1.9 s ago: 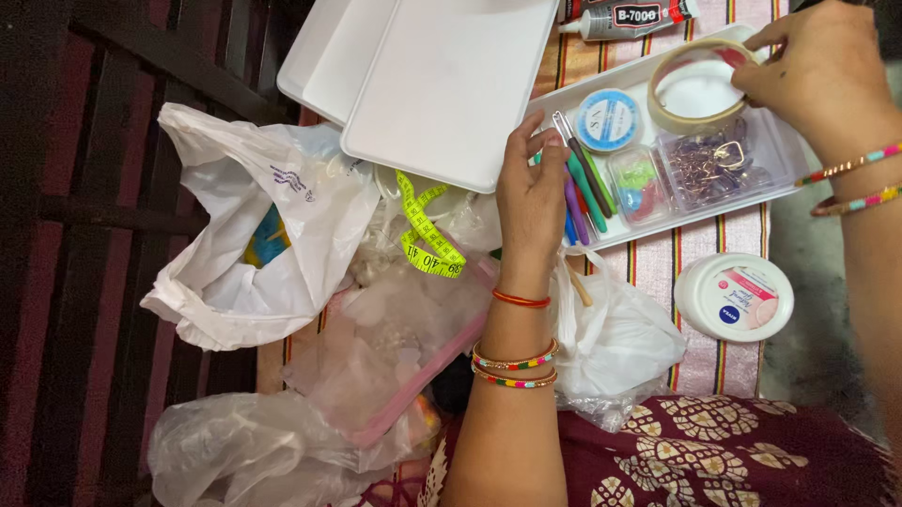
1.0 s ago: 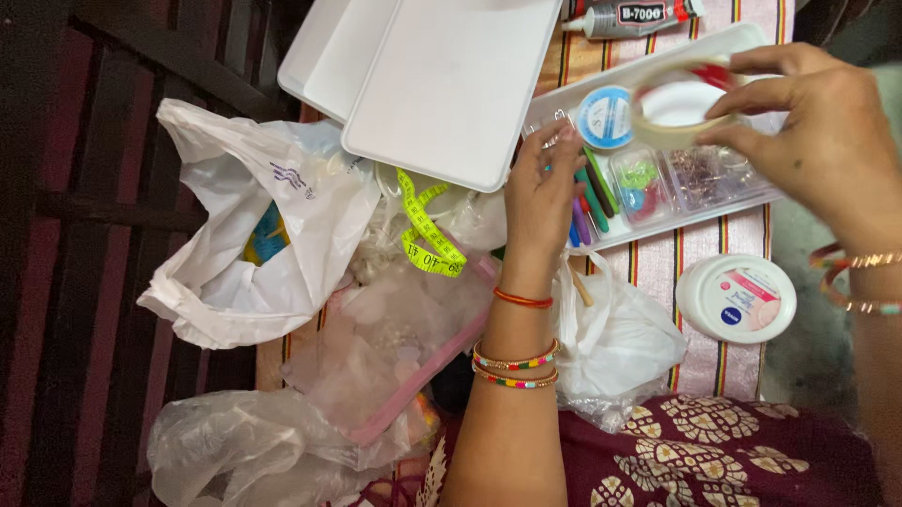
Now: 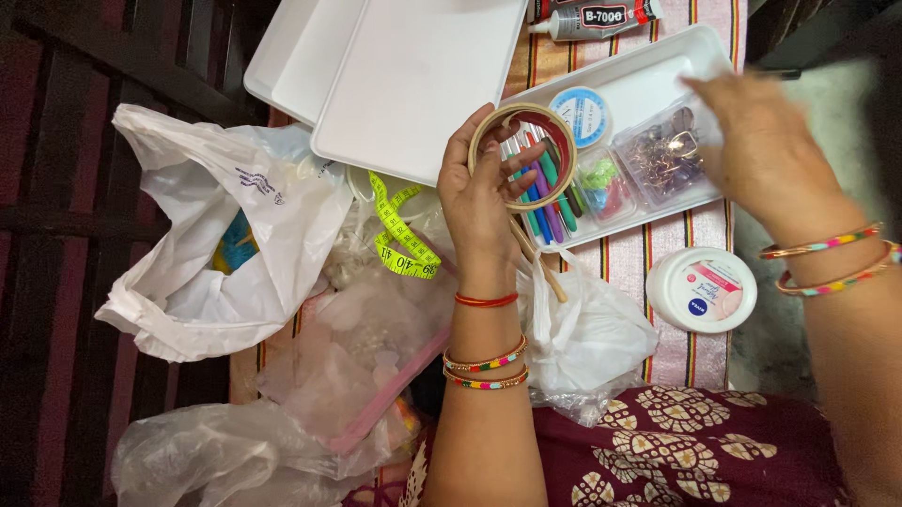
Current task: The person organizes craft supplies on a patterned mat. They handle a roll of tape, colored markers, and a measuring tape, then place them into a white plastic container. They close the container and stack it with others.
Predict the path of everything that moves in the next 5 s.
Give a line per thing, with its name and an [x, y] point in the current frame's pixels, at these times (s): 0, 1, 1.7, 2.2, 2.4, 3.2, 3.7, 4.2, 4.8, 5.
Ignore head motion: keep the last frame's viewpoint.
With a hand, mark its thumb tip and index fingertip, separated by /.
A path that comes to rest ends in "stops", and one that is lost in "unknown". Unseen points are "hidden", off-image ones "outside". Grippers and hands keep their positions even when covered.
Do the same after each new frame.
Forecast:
roll of tape: [521, 156] [525, 159] [534, 161] [534, 164] [535, 163] [538, 160] [556, 166] [646, 175] [638, 177] [635, 177]
clear box of metal rings: [667, 152] [661, 131] [646, 92] [672, 83] stops
small clear box of colorful stitch markers: [603, 187] [603, 187] [603, 187] [603, 187] [614, 181] [716, 161] hidden hidden hidden hidden
left hand: [489, 139]/[489, 108] [496, 141]/[497, 112] [504, 144]/[505, 110] [506, 147]/[508, 115] [508, 145]/[508, 112] [509, 142]/[511, 110] [533, 145]/[537, 115] [590, 213]/[608, 180] [574, 211]/[583, 183] [577, 208]/[585, 185]
right hand: [698, 148]/[686, 75] [685, 192]/[647, 127] [625, 160]/[622, 120] [642, 145]/[671, 94] [614, 207]/[645, 166] [705, 183]/[698, 153] [666, 146]/[667, 125] [675, 153]/[679, 138] [666, 158]/[686, 152] [663, 162]/[683, 149]

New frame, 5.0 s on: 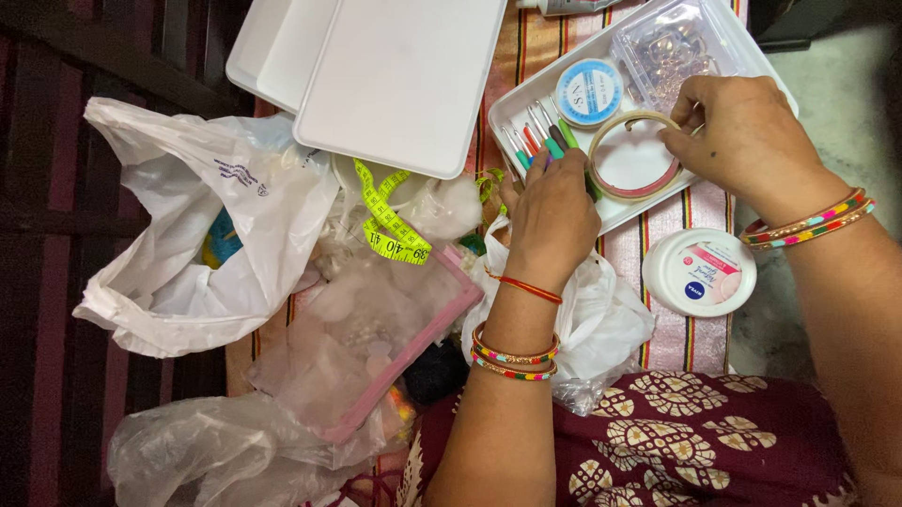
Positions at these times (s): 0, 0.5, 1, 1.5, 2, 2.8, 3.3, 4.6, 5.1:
roll of tape: [634, 155] [550, 95] [427, 95] [466, 81] [469, 85] [481, 88] [479, 91] [559, 42] [559, 42]
spool with blue label: [589, 92] [589, 92] [589, 92] [589, 92] [589, 92] [588, 84] [615, 151] [644, 156] [644, 156]
bunch of colorful crochet hooks: [540, 139] [540, 139] [540, 139] [540, 139] [546, 169] [568, 173] stops
left hand: [573, 190]/[582, 166] [517, 119]/[509, 88] [412, 140]/[427, 115] [430, 116]/[451, 98] [429, 113]/[454, 101] [439, 113]/[465, 103] [438, 111]/[465, 103] [457, 113]/[470, 87] [508, 173]/[500, 178]
right hand: [662, 139]/[685, 123] [647, 99]/[651, 78] [640, 138]/[646, 122] [594, 143]/[579, 109] [550, 207]/[540, 141] [590, 125]/[592, 112] [657, 177]/[645, 171] unknown

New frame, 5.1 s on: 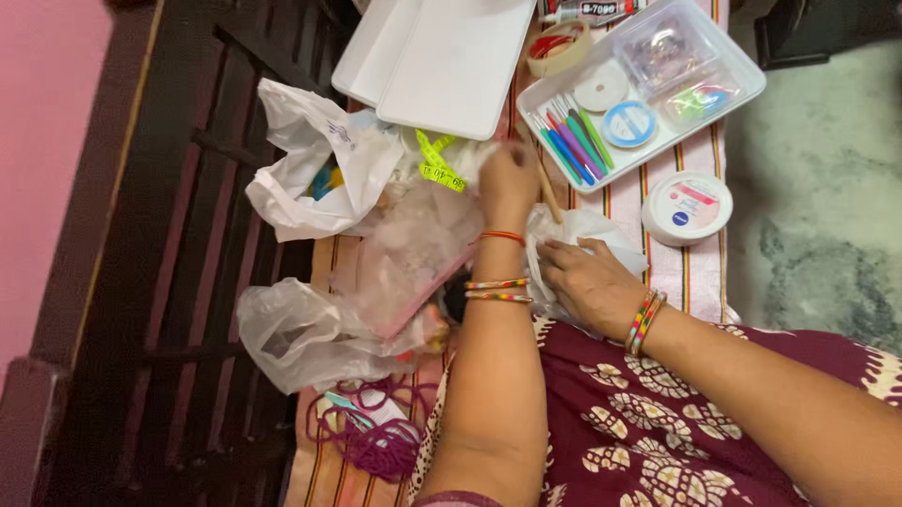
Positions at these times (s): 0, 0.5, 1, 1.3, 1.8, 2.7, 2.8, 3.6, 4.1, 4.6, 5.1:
white patterned lid: [454, 56] [454, 56] [454, 56] [454, 56] [454, 56] [454, 56] [454, 56] [458, 53] [463, 43] outside [795, 71]
wooden-handled tool: [547, 190] [539, 154] [664, 127] [670, 140] [699, 131] stops
left hand: [529, 147]/[525, 154] [516, 195]/[508, 174] [598, 152]/[600, 140] [597, 166]/[602, 160] [570, 113]/[568, 112] [557, 129]/[562, 121] [553, 125]/[555, 118] [466, 120]/[472, 110] [453, 115]/[455, 107] [600, 124]/[595, 121] [671, 167]/[681, 160]
right hand: [555, 289]/[542, 269] [577, 296]/[556, 273] [580, 295]/[559, 272] [588, 284]/[565, 267] [570, 288]/[550, 266] [614, 205]/[616, 170] [604, 212]/[602, 188] [649, 168]/[654, 167] [635, 186]/[644, 185] [804, 75]/[736, 78] outside/[841, 27]

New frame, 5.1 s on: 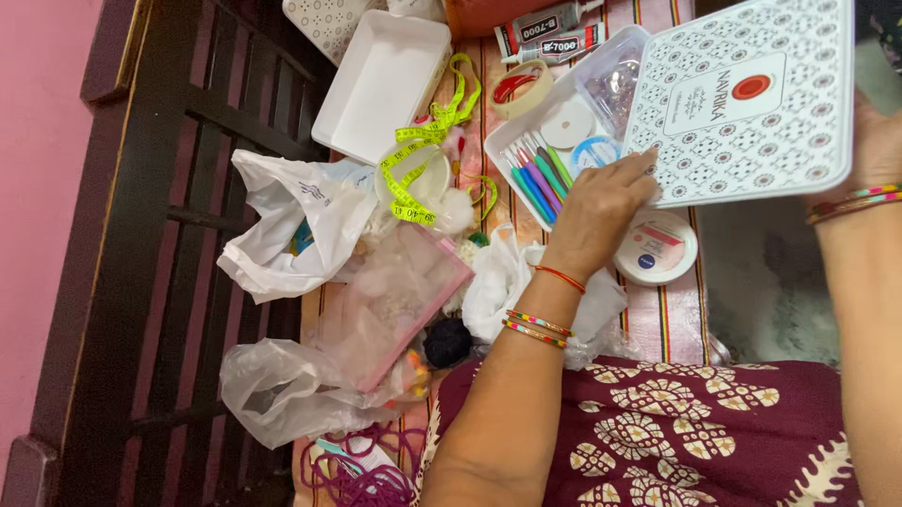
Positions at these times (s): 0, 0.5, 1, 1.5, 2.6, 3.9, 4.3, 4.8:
roll of tape: [519, 89] [519, 89] [465, 80] [481, 88] stops
white plastic container: [585, 132] [585, 132] [585, 132] [585, 132] [585, 132] [593, 145] [592, 146] [597, 153]
white patterned lid: [740, 101] [709, 108] [737, 61] [781, 66] [745, 73] [588, 142] [588, 145] [594, 150]
B-7000 glue tube: [560, 46] [560, 46] [560, 46] [584, 35] [590, 128] hidden hidden hidden
left hand: [636, 199]/[644, 191] [539, 140]/[549, 106] [492, 144]/[488, 126] [541, 58]/[548, 35] [592, 140]/[555, 118] [489, 164]/[481, 144] [493, 162]/[479, 135] [502, 163]/[491, 152]
right hand: outside/[793, 48] [726, 130]/[785, 90] [774, 113]/[772, 102] [819, 120]/[813, 98] [790, 110]/[790, 93] [686, 139]/[697, 149] [683, 140]/[695, 144] [688, 133]/[698, 165]

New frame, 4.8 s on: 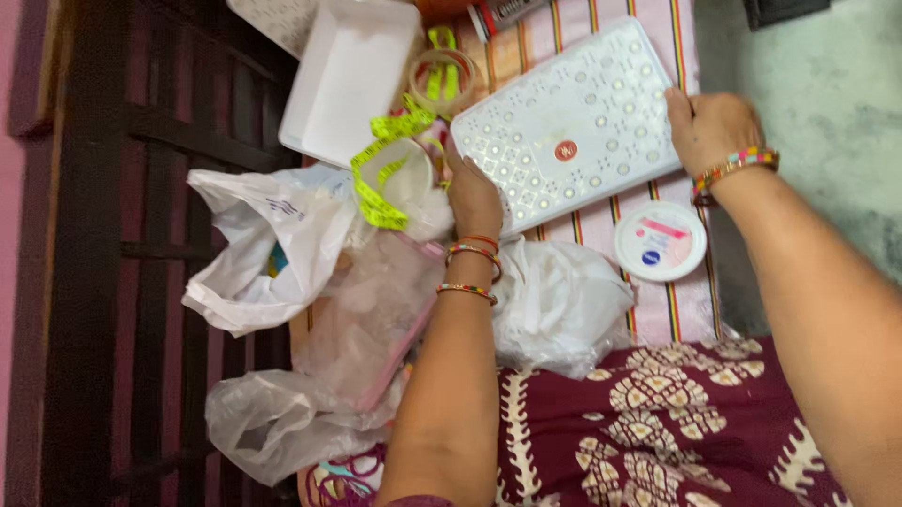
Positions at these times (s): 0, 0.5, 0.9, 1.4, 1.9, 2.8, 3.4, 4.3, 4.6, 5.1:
white plastic container: [567, 135] [567, 132] [573, 124] [566, 117] [590, 123] [578, 135] [587, 140] [589, 128] [586, 134] [578, 133]
white patterned lid: [565, 128] [566, 126] [573, 117] [566, 109] [591, 116] [580, 127] [589, 132] [585, 105] [581, 111] [574, 112]
left hand: [470, 153]/[458, 141] [474, 159]/[465, 161] [465, 157]/[460, 149] [470, 160]/[454, 142] [472, 108]/[468, 83] [520, 58]/[511, 81] outside/[564, 22] [448, 145]/[453, 144] [444, 154]/[450, 156] [448, 153]/[453, 155]
right hand: [669, 93]/[684, 126] [665, 87]/[686, 131] [684, 102]/[699, 109] [674, 118]/[683, 104] [669, 117]/[673, 95] [643, 119]/[657, 91] [650, 120]/[662, 95] [664, 68]/[676, 60] [677, 41]/[690, 42] [663, 61]/[688, 43]

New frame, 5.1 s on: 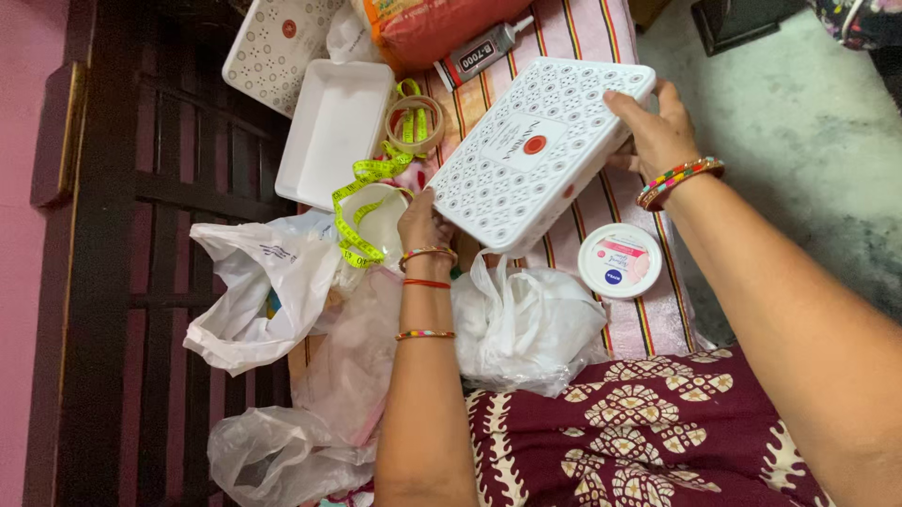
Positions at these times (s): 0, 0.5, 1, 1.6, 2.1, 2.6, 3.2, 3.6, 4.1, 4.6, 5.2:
white plastic container: [544, 166] [571, 138] [530, 120] [540, 117] [520, 141] [516, 138] stops
white patterned lid: [538, 148] [600, 119] [609, 91] [591, 99] [534, 130] [522, 132] [527, 135] [524, 133] [530, 123] [467, 168] [494, 202]
left hand: [430, 191]/[434, 192] [569, 218]/[531, 202] [606, 235]/[560, 217] [563, 217]/[521, 203] [470, 200]/[450, 184] [442, 201]/[430, 173] [452, 182]/[436, 159] [481, 128]/[458, 100] [460, 90]/[444, 80] [439, 218]/[420, 200] [397, 206]/[367, 193]
right hand: [607, 101]/[630, 85] [656, 96]/[617, 100] [663, 74]/[613, 84] [648, 85]/[607, 86] [588, 125]/[600, 77] [613, 110]/[621, 74] [596, 112]/[593, 95] [598, 117]/[595, 104] [597, 112]/[599, 92] [534, 194]/[517, 171] [626, 181]/[599, 174]

